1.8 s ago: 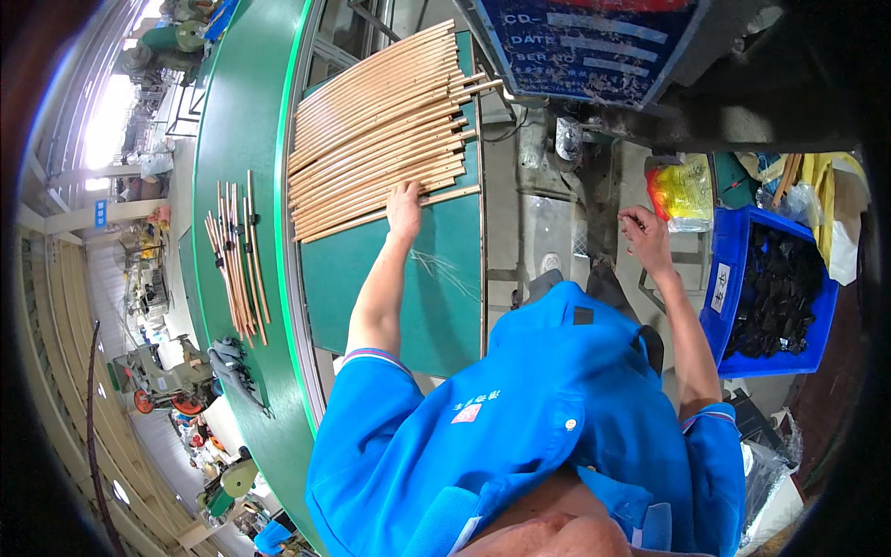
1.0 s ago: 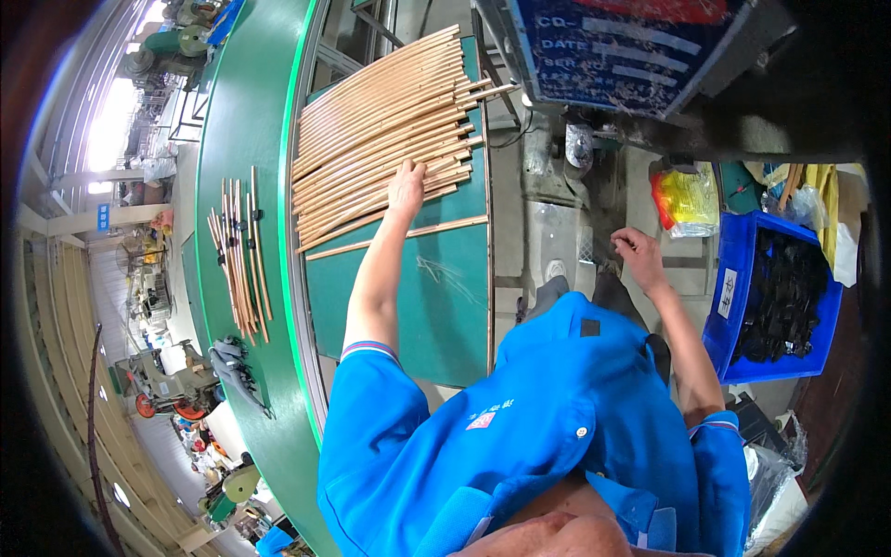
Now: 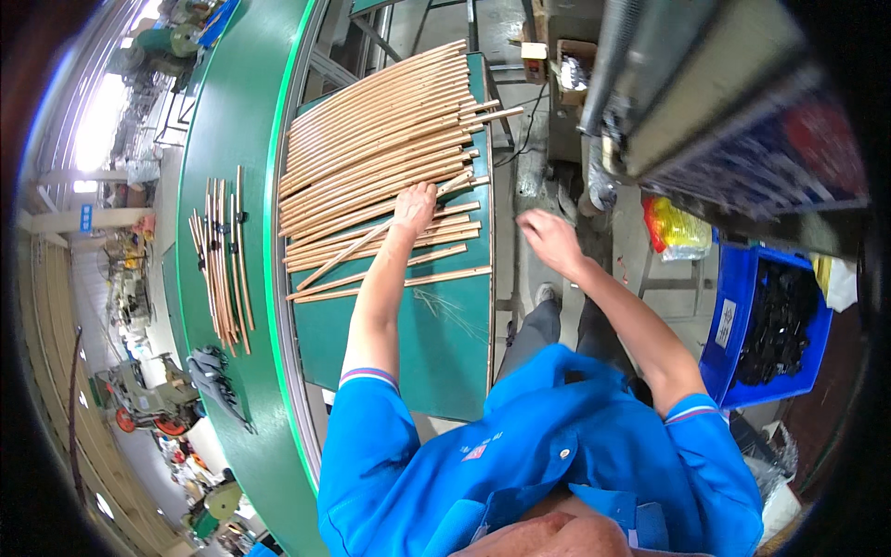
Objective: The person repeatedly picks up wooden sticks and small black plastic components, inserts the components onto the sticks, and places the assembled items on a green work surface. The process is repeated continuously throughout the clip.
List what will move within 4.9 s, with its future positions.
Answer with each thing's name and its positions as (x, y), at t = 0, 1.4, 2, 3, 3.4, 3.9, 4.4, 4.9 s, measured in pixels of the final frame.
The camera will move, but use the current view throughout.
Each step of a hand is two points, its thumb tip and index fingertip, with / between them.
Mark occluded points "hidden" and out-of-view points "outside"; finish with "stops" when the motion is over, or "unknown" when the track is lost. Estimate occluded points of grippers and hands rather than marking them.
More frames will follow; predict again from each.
bundle of wooden sticks: (387, 217) (375, 204) (381, 213) (368, 216) (363, 216) (365, 221) (376, 234) (383, 248)
left hand: (429, 204)/(429, 195) (414, 194)/(410, 180) (418, 210)/(415, 193) (397, 213)/(395, 191) (388, 208)/(384, 188) (394, 218)/(392, 196) (407, 233)/(405, 211) (417, 254)/(415, 224)
right hand: (525, 228)/(523, 222) (471, 151)/(468, 147) (480, 172)/(474, 170) (482, 169)/(479, 157) (476, 158)/(475, 148) (487, 179)/(489, 161) (477, 184)/(477, 179) (456, 237)/(446, 237)

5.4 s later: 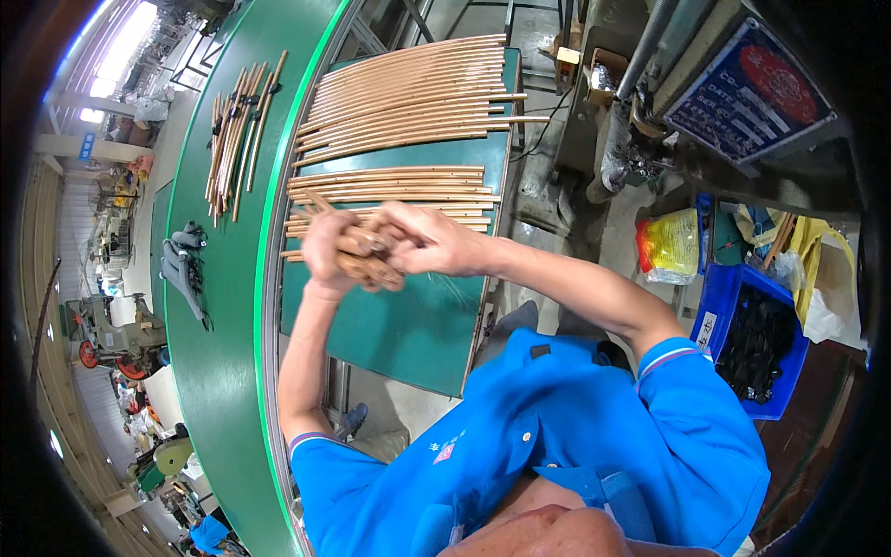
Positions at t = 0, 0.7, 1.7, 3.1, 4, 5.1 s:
bundle of wooden sticks: (348, 242) (327, 218) (394, 245) (385, 234) stops
wooden stick: (388, 258) (388, 258) (388, 258) (385, 282) (539, 309) (480, 300)
black plastic component: hidden hidden hidden hidden (671, 266) (636, 300)
left hand: (368, 237)/(345, 218) (223, 218)/(222, 218) (337, 250)/(327, 253) (421, 281)/(419, 273) (589, 298)/(598, 275) (585, 307)/(599, 286)
right hand: (393, 262)/(373, 237) (551, 271)/(547, 269) (609, 312)/(605, 309) (731, 323)/(740, 313) (684, 281)/(684, 241) (646, 298)/(639, 297)

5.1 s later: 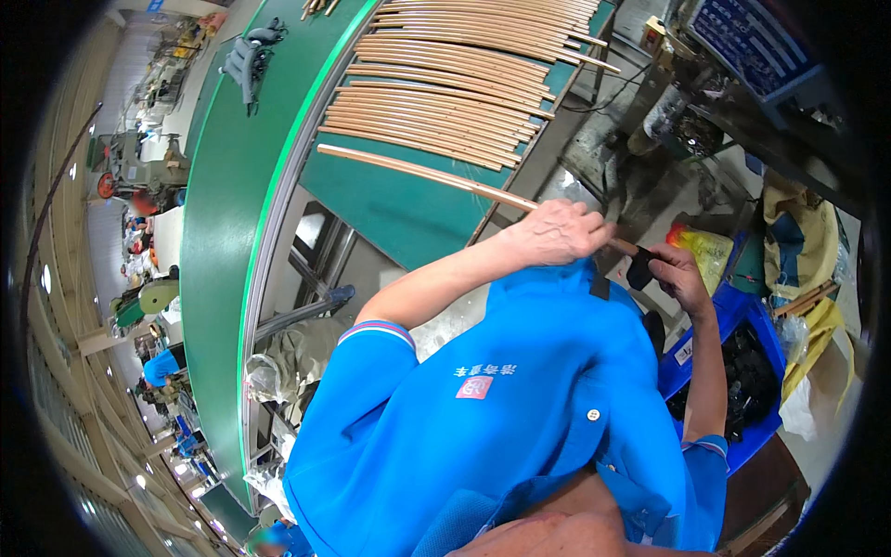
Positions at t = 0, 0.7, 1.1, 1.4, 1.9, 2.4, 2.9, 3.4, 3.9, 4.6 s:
wooden stick: (490, 192) (514, 195) (530, 171) (562, 104) (571, 75) (538, 77) (492, 77) (419, 191) (431, 198) (431, 198)
black plastic component: (640, 267) (657, 269) (625, 219) (656, 147) (667, 129) (670, 133) (673, 117) (451, 206) stops
wooden stick: (411, 145) (411, 145) (411, 145) (411, 145) (411, 145) (411, 145) (411, 145) (411, 145) (421, 146) (608, 220)
left hand: (588, 241)/(609, 228) (576, 233)/(572, 217) (597, 212)/(613, 191) (625, 142)/(633, 122) (651, 122)/(657, 108) (605, 104)/(614, 96) (626, 115)/(618, 104) (431, 205)/(435, 194) (435, 156)/(443, 146) (628, 236)/(641, 225)
right hand: (650, 263)/(643, 261) (659, 271)/(657, 265) (617, 218)/(631, 226) (674, 175)/(680, 151) (704, 154)/(706, 136) (698, 160)/(699, 157) (703, 149)/(710, 140) (716, 152)/(718, 141) (701, 146)/(700, 136) (726, 337)/(738, 331)

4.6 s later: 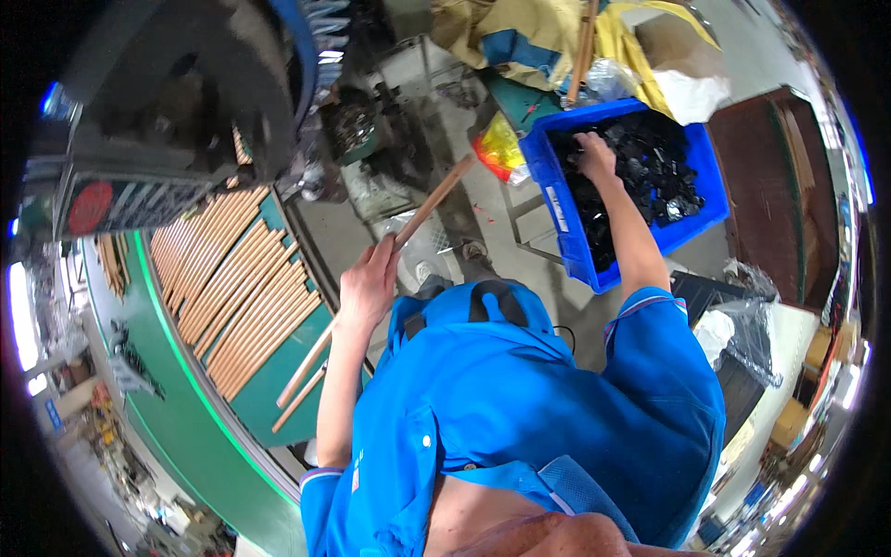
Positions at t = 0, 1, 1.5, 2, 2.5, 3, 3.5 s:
wooden stick: (373, 267) (307, 320) (294, 330) (297, 312) (296, 318) (274, 296) (246, 229)
black plastic component: hidden (440, 217) (429, 223) (420, 235) (400, 226) (346, 245) (320, 175)
left hand: (395, 255)/(393, 236) (363, 283)/(354, 271) (347, 297)/(340, 276) (333, 296)/(320, 286) (337, 289)/(320, 295) (334, 261)/(320, 247) (298, 195)/(289, 178)
right hand: (580, 156)/(580, 139) (432, 211)/(429, 215) (428, 223)/(413, 219) (411, 223)/(410, 229) (401, 234)/(392, 225) (359, 247)/(335, 224) (357, 154)/(338, 146)

